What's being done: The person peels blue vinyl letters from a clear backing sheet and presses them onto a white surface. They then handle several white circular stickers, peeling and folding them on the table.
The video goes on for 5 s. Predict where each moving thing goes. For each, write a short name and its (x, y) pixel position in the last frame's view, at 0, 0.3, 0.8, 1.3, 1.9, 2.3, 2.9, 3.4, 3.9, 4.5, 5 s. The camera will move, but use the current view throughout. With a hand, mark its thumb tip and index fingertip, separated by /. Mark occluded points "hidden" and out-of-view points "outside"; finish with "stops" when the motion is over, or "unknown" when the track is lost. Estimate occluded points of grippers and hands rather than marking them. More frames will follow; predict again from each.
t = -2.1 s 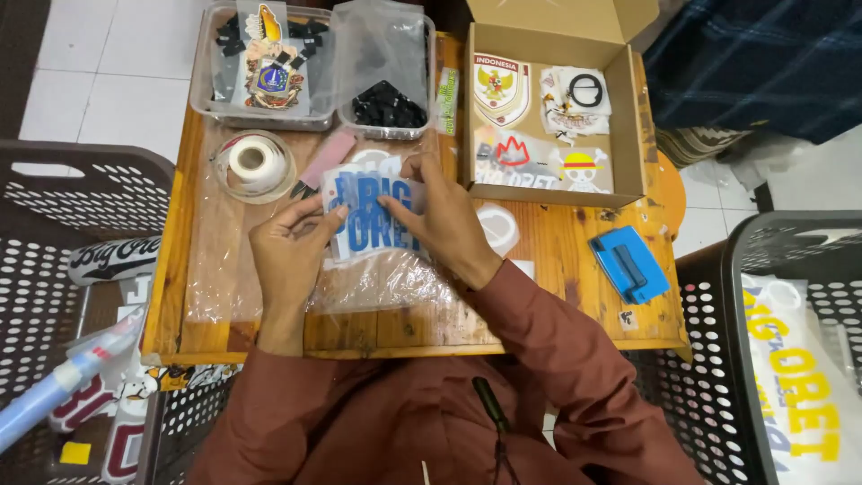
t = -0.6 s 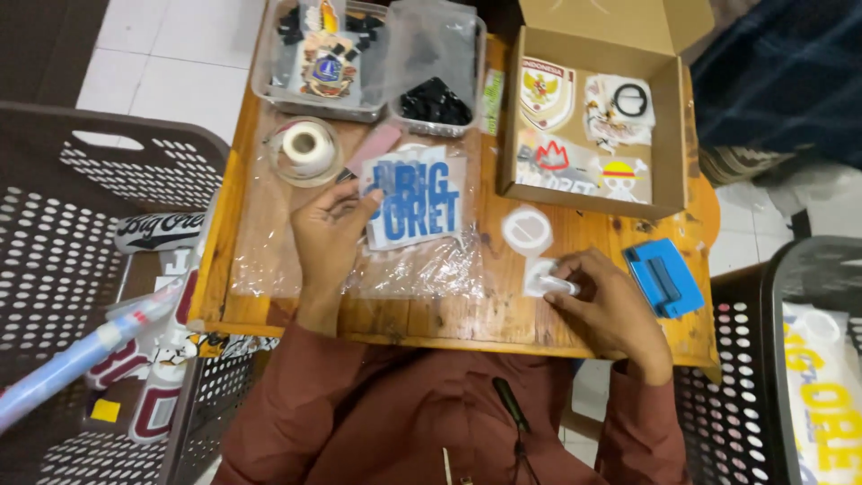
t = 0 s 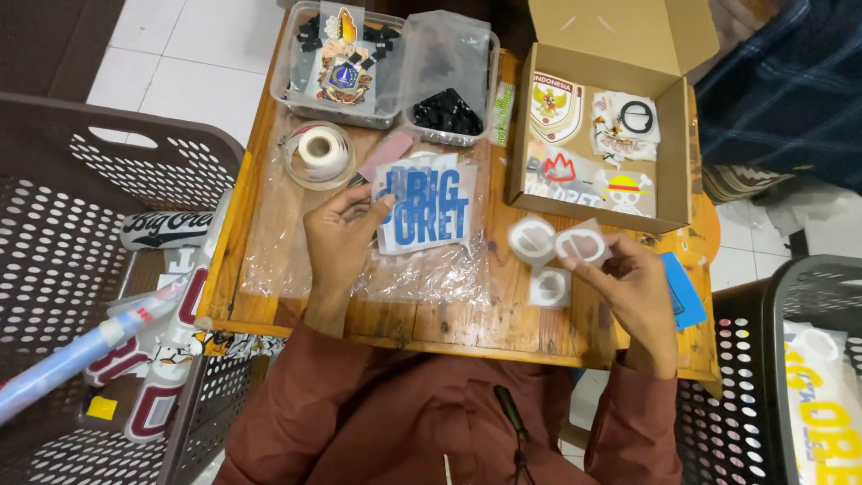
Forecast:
large blue BIG ORET decal: (430, 206) (430, 207) (434, 205) (435, 211) (452, 233) (451, 232) (452, 229) (450, 227) (446, 226) (441, 233) (442, 237)
white BIG ORET decal: (415, 225) (414, 227) (416, 228) (414, 231) (437, 250) (444, 251) (448, 253) (445, 252) (441, 251) (430, 251) (430, 251)
white circular sticker: (580, 245) (567, 270) (579, 258) (557, 264) hidden hidden hidden hidden hidden hidden hidden
left hand: (394, 200)/(381, 186) (394, 199)/(381, 185) (395, 200)/(382, 186) (397, 201)/(383, 188) (422, 222)/(414, 201) (412, 215)/(415, 200) (412, 215)/(419, 198) (416, 221)/(417, 200) (412, 216)/(410, 195) (403, 206)/(402, 192) (403, 207)/(399, 191)
right hand: (570, 263)/(584, 251) (553, 291)/(569, 267) (562, 279)/(576, 250) (569, 245)/(595, 225) (429, 216)/(426, 189) (436, 205)/(440, 192) (439, 198)/(449, 199) (438, 195)/(448, 198) (431, 196)/(433, 194) (443, 202)/(438, 176) (446, 209)/(441, 197)

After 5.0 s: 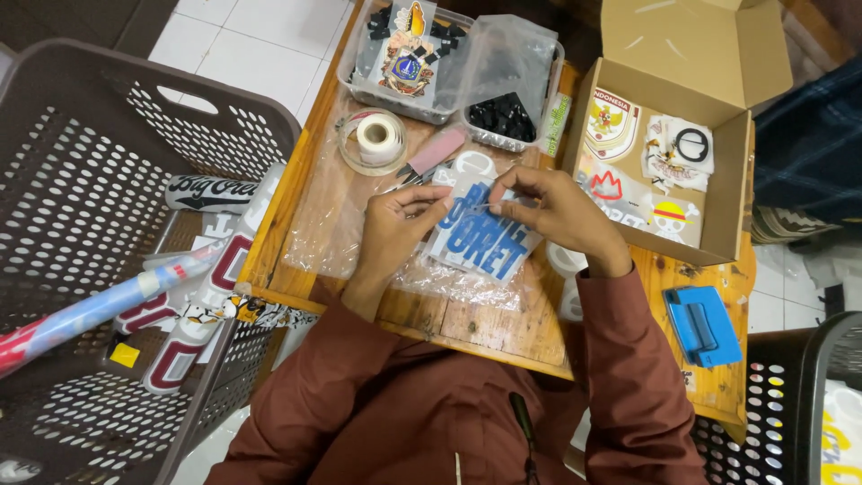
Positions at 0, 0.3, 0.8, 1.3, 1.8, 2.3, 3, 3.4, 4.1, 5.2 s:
large blue BIG ORET decal: (486, 236) (490, 234) (494, 228) (508, 217) (513, 204) (495, 224) (492, 223) (492, 226) (512, 211) (416, 224)
small blue BIG ORET decal: hidden hidden hidden (468, 216) (468, 221) hidden hidden hidden (444, 243) (375, 271)
white BIG ORET decal: (473, 248) (477, 252) (482, 254) (470, 243) (474, 241) (478, 251) (481, 250) (481, 260) (454, 269) (450, 277)
left hand: (452, 202)/(449, 185) (459, 206)/(457, 191) (457, 211)/(460, 197) (447, 197)/(447, 183) (450, 198)/(448, 184) (457, 206)/(457, 189) (456, 207)/(456, 194) (456, 211)/(457, 197) (425, 227)/(432, 211) (435, 231)/(422, 201)
right hand: (494, 209)/(491, 196) (486, 198)/(486, 184) (490, 191)/(491, 176) (518, 178)/(521, 167) (525, 172)/(535, 163) (487, 189)/(495, 179) (485, 200)/(501, 192) (477, 204)/(492, 196) (514, 191)/(531, 183) (427, 198)/(444, 186)

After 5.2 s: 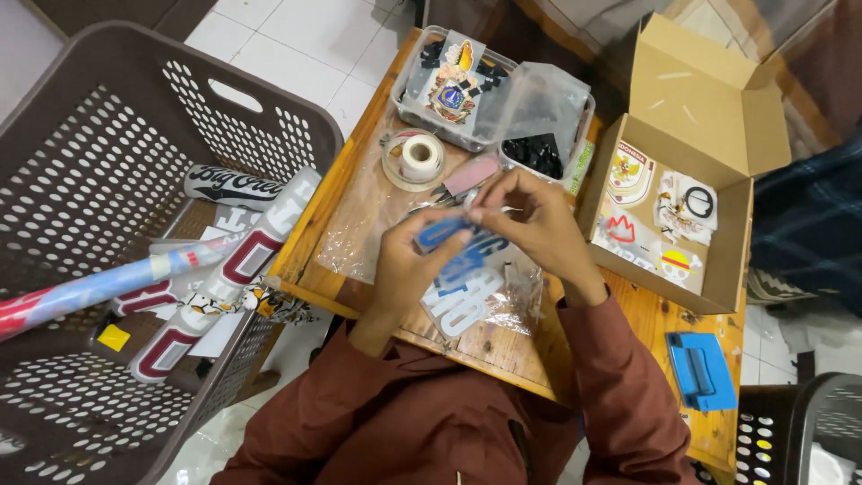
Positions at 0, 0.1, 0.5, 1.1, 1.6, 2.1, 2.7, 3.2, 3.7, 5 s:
large blue BIG ORET decal: (458, 238) (453, 241) (439, 242) (449, 245) (500, 226) (516, 210) (487, 198) (476, 202) (474, 217) (471, 217)
pink thread snips: (467, 178) (467, 178) (458, 183) (483, 158) (578, 230) (596, 235) (586, 239) (547, 251) (543, 250) (548, 259)
left hand: (477, 247)/(466, 218) (461, 238)/(455, 221) (439, 237)/(433, 222) (446, 237)/(442, 222) (497, 253)/(507, 250) (526, 269)/(465, 177) (520, 210)/(499, 201) (512, 209)/(482, 186) (510, 225)/(467, 191) (506, 221)/(465, 190)
right hand: (472, 217)/(489, 207) (491, 183)/(493, 177) (478, 181)/(464, 172) (488, 169)/(489, 156) (555, 230)/(553, 218) (551, 226)/(568, 207) (611, 224)/(569, 203) (521, 252)/(545, 230) (523, 248)/(540, 234) (524, 259)/(540, 243)

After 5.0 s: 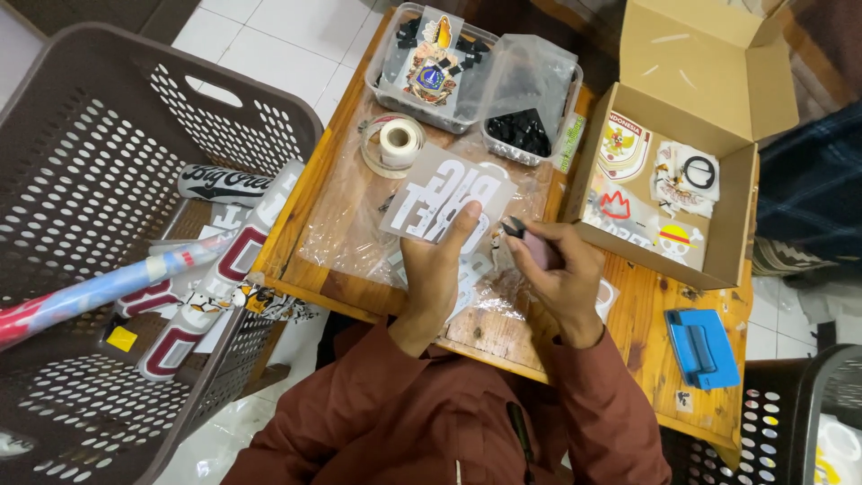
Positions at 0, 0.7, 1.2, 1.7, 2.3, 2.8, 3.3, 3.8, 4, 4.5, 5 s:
large blue BIG ORET decal: (448, 205) (397, 213) (426, 236) (500, 307) (521, 278) (490, 274) (513, 238) (537, 215) (546, 241) (559, 258) (560, 258)
small blue BIG ORET decal: (457, 257) (457, 257) (457, 257) (457, 257) (435, 254) (437, 247) (486, 197) (515, 170) (521, 181) (524, 198) (519, 204)
white BIG ORET decal: (466, 280) (466, 280) (466, 280) (466, 280) (446, 278) (441, 284) (480, 232) (511, 199) (512, 198) (506, 223) (498, 230)
pink thread snips: (533, 244) (647, 320) (650, 308) (656, 316) stops
left hand: (483, 207)/(443, 176) (431, 225)/(405, 205) (457, 260)/(444, 250) (490, 329)/(495, 292) (430, 266)/(415, 227) (434, 262)/(420, 221) (485, 225)/(489, 198) (520, 186)/(529, 138) (518, 195)/(527, 146) (523, 197)/(531, 170) (510, 181)/(516, 188)
right hand: (509, 244)/(524, 227) (634, 318)/(661, 302) (647, 309)/(654, 304) (551, 287)/(541, 257) (534, 254)/(518, 230) (494, 245)/(482, 226) (538, 216)/(536, 201) (563, 195)/(568, 180) (577, 195)/(567, 191) (543, 201)/(548, 202) (538, 201)/(541, 215)

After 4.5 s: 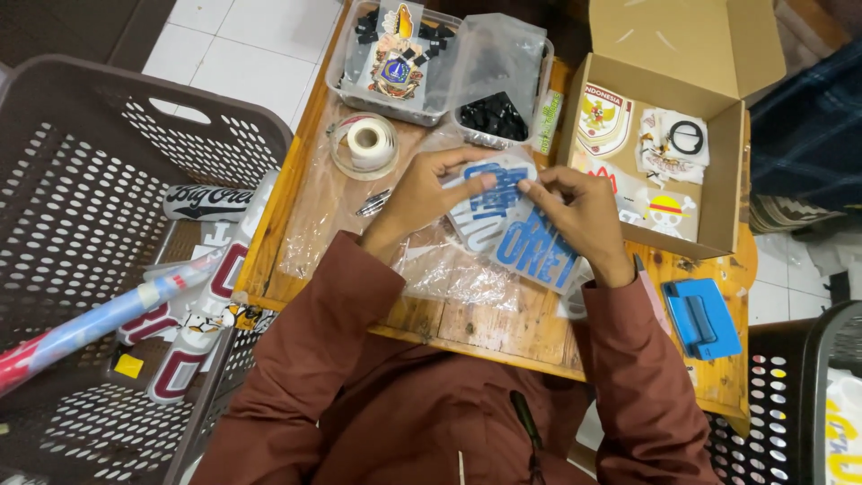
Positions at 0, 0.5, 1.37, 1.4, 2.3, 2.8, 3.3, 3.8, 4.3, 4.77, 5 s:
large blue BIG ORET decal: (541, 245) (542, 245) (538, 245) (538, 245) (536, 249) (535, 249) (535, 250) (531, 241) (507, 213) stops
small blue BIG ORET decal: (494, 190) (492, 196) (491, 199) (491, 199) (486, 208) (488, 213) (489, 213) (486, 205) (479, 206) hidden hidden
white BIG ORET decal: (480, 217) (474, 224) (471, 234) (471, 234) (470, 242) (471, 245) (471, 246) (470, 242) (474, 242) stops
left hand: (495, 188)/(500, 160) (481, 172)/(488, 179) (486, 172)/(491, 172) (486, 173)/(492, 172) (485, 180)/(489, 173) (486, 185)/(493, 178) (485, 185)/(492, 176) (482, 182)/(486, 170) (483, 180)/(487, 168) (487, 183)/(491, 171) (490, 187)/(493, 174)
right hand: (519, 189)/(525, 189) (514, 189)/(518, 203) (512, 193)/(519, 207) (511, 192)/(520, 208) (508, 198)/(514, 203) (507, 197)/(514, 208) (509, 197)/(516, 208) (517, 192)/(529, 167) (526, 179)/(527, 170) (511, 192)/(534, 160) (515, 192)/(525, 169)

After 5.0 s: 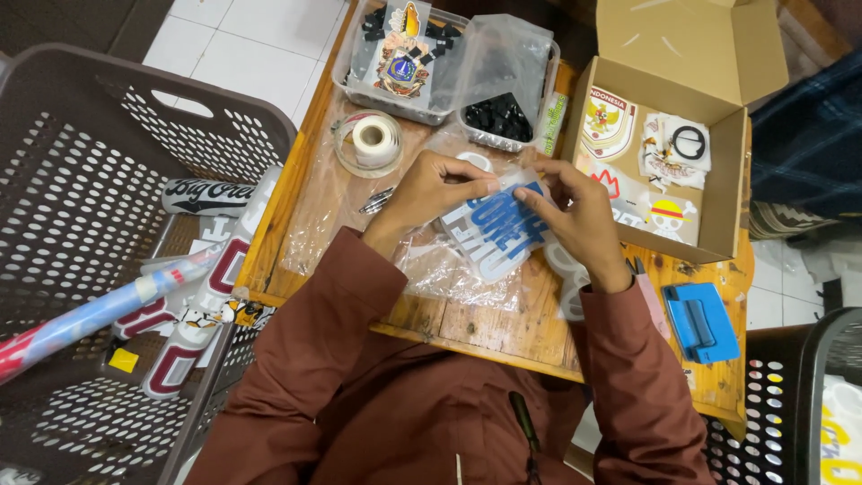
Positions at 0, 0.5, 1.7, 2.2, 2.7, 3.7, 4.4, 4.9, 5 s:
large blue BIG ORET decal: (512, 217) (514, 219) (514, 220) (513, 223) (482, 241) (442, 251) (494, 229) (512, 212) (511, 219)
white BIG ORET decal: (483, 244) (486, 246) (491, 247) (490, 250) (462, 270) (423, 280) (473, 259) (487, 239) (487, 244)
left hand: (496, 187)/(499, 175) (495, 189)/(498, 177) (495, 191)/(498, 178) (498, 193)/(499, 183) (466, 223)/(466, 214) (407, 238)/(405, 228) (476, 211)/(471, 202) (498, 183)/(498, 177) (498, 187)/(498, 180)
right hand: (520, 193)/(531, 171) (514, 194)/(524, 194) (514, 192)/(526, 190) (514, 194)/(525, 190) (490, 213)/(495, 209) (513, 231)/(510, 221) (538, 203)/(538, 202) (531, 201)/(546, 174) (529, 199)/(541, 169)

